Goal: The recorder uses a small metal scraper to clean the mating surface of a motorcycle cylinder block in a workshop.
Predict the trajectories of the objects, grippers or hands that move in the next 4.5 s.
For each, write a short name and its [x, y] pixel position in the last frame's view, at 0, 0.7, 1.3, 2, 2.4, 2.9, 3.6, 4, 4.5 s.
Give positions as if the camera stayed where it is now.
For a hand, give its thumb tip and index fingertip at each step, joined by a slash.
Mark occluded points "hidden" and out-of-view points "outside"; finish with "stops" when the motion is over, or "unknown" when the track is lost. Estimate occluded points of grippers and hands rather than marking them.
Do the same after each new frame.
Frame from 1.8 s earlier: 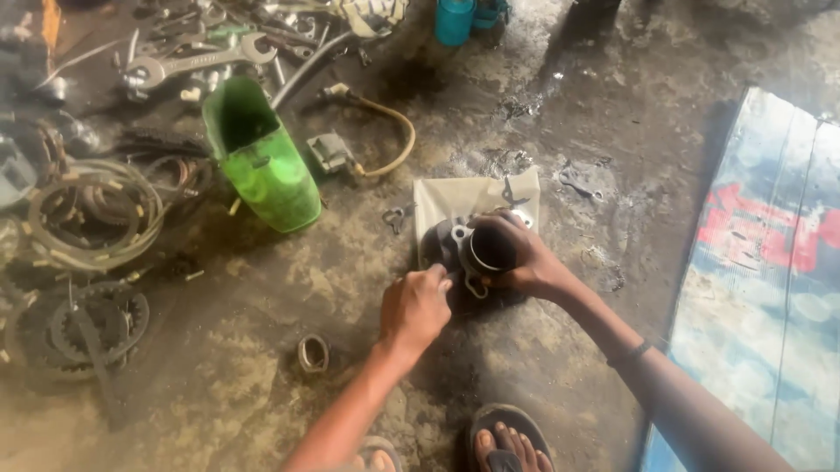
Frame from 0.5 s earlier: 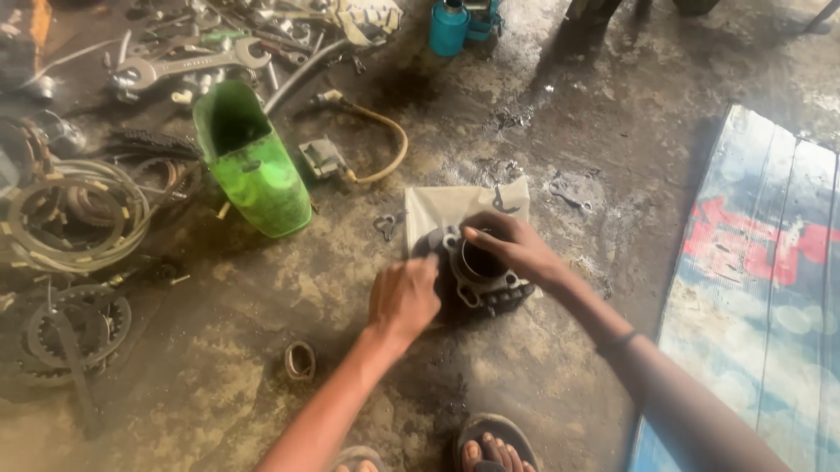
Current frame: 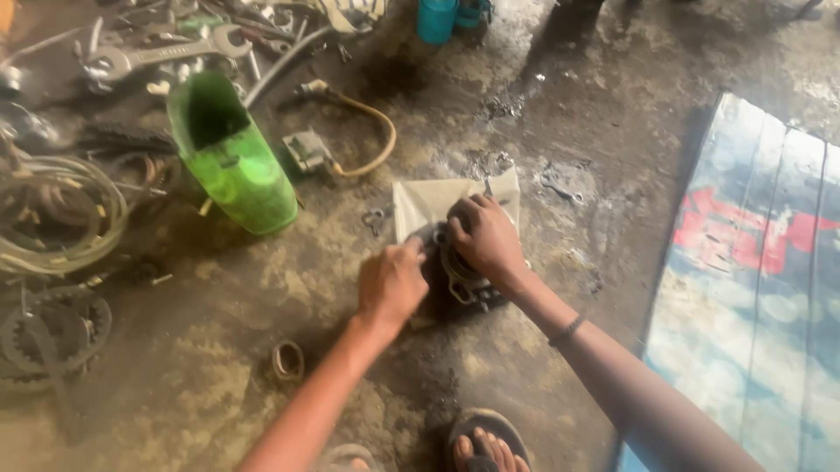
small flat metal scraper: [427, 245] hidden hidden hidden hidden [437, 266] hidden hidden [426, 245]
left hand: [417, 258]/[421, 257] [420, 285]/[425, 279] [422, 273]/[423, 274] [427, 282]/[428, 281] [416, 279]/[424, 279] [414, 272]/[425, 279] [405, 287]/[420, 298] [409, 278]/[419, 278] [414, 255]/[415, 259]

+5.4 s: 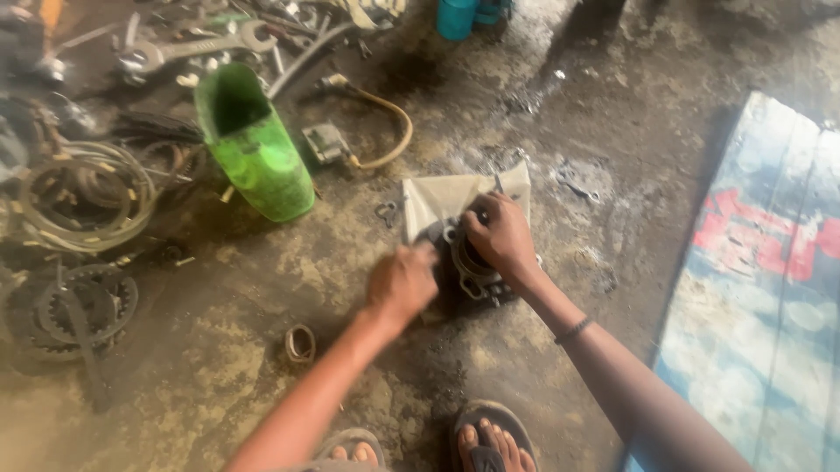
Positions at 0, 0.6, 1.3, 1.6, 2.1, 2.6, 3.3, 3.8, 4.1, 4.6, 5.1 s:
left hand: [411, 264]/[423, 268] [416, 273]/[422, 279] [409, 260]/[415, 271] [415, 266]/[424, 273] [413, 276]/[426, 283] [409, 262]/[417, 278] [407, 261]/[415, 277] [405, 242]/[412, 259] [405, 245]/[416, 260] [414, 228]/[419, 234] [424, 246]/[424, 245]

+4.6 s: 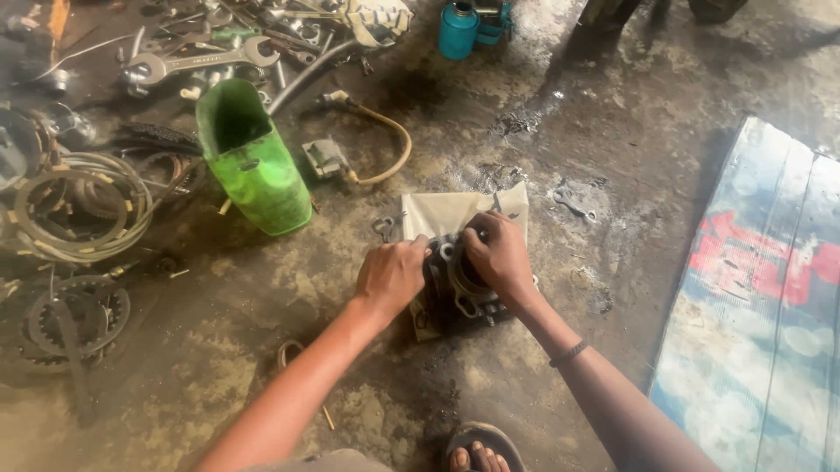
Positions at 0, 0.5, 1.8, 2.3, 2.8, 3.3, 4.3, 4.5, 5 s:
small flat metal scraper: [428, 248] hidden [421, 241] [427, 252] [417, 249] [406, 247] [435, 241] [428, 254] [423, 259]
left hand: [416, 246]/[421, 253] [425, 264]/[425, 263] [422, 239]/[415, 247] [412, 245]/[417, 252] [411, 258]/[418, 265] [415, 246]/[411, 251] [425, 241]/[427, 238] [419, 253]/[420, 251] [408, 256]/[411, 265]

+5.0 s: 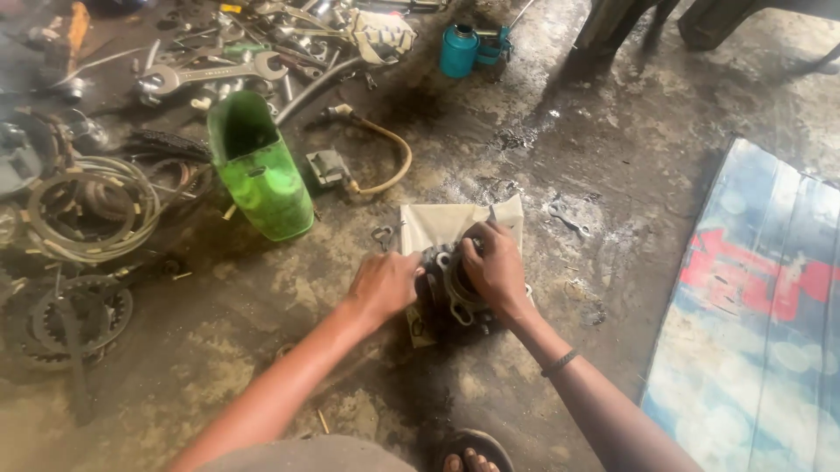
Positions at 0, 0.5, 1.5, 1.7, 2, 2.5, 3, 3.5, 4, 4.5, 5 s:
motorcycle cylinder block: [467, 286] [467, 280] [467, 272] [463, 272] [452, 274] [453, 286] [439, 283] [444, 293] stops
small flat metal scraper: [420, 269] hidden hidden hidden hidden hidden [415, 307] hidden hidden hidden hidden
off-white sheet: [442, 231] [442, 231] [425, 233] [423, 233] [403, 240] [395, 267] [374, 272] [342, 280] stops
left hand: [406, 266]/[408, 274] [414, 260]/[420, 255] [421, 256]/[431, 260] [414, 268]/[429, 267] [409, 287]/[417, 281] [401, 299]/[406, 301] [405, 307]/[404, 305] [396, 300]/[397, 289] [413, 309]/[411, 306] [408, 311]/[409, 312] [401, 308]/[409, 317]
right hand: [464, 240]/[468, 240] [444, 257]/[471, 242] [461, 284]/[470, 227] [451, 269]/[478, 236] [445, 277]/[452, 246] [443, 283]/[454, 241] [439, 290]/[438, 252] [449, 311]/[441, 258] stops

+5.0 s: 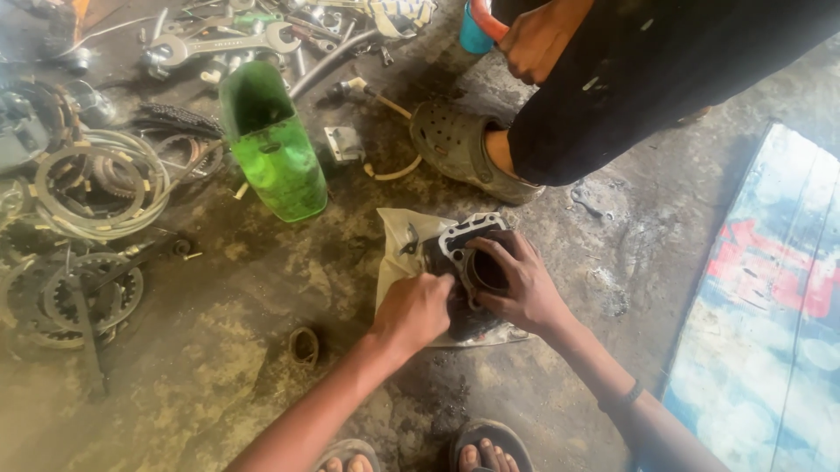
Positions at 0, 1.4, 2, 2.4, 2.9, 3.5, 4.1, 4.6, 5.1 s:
small flat metal scraper: hidden hidden hidden [432, 314] [458, 300] hidden hidden [451, 314] hidden
left hand: [426, 291]/[435, 300] [431, 287]/[434, 294] [446, 298]/[447, 302] [446, 305]/[443, 308] [451, 316]/[454, 315] [414, 318]/[431, 307] [434, 322]/[444, 313] [442, 317]/[448, 311] [424, 291]/[437, 282]

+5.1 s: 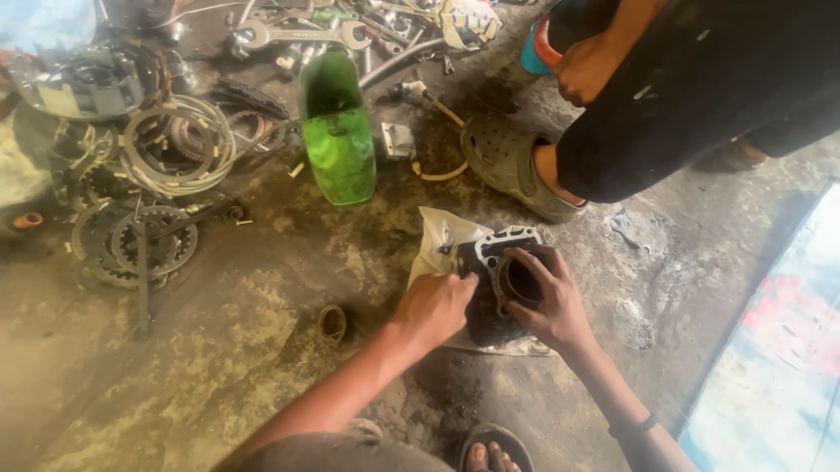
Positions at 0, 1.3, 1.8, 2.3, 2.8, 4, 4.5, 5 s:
small flat metal scraper: hidden hidden hidden [456, 294] [445, 328] [411, 311] [395, 298] [383, 273]
left hand: [452, 294]/[465, 287] [469, 348]/[474, 350] [446, 320]/[451, 325] [448, 305]/[453, 306] [441, 326]/[436, 321] [394, 302]/[397, 285] [400, 300]/[383, 278] [383, 263]/[371, 262]
right hand: [509, 308]/[510, 250] [508, 305]/[510, 249] [510, 308]/[511, 251] [510, 306]/[513, 249] [514, 307]/[515, 251] [581, 306]/[582, 297] [514, 270]/[538, 253] [515, 273]/[538, 255]

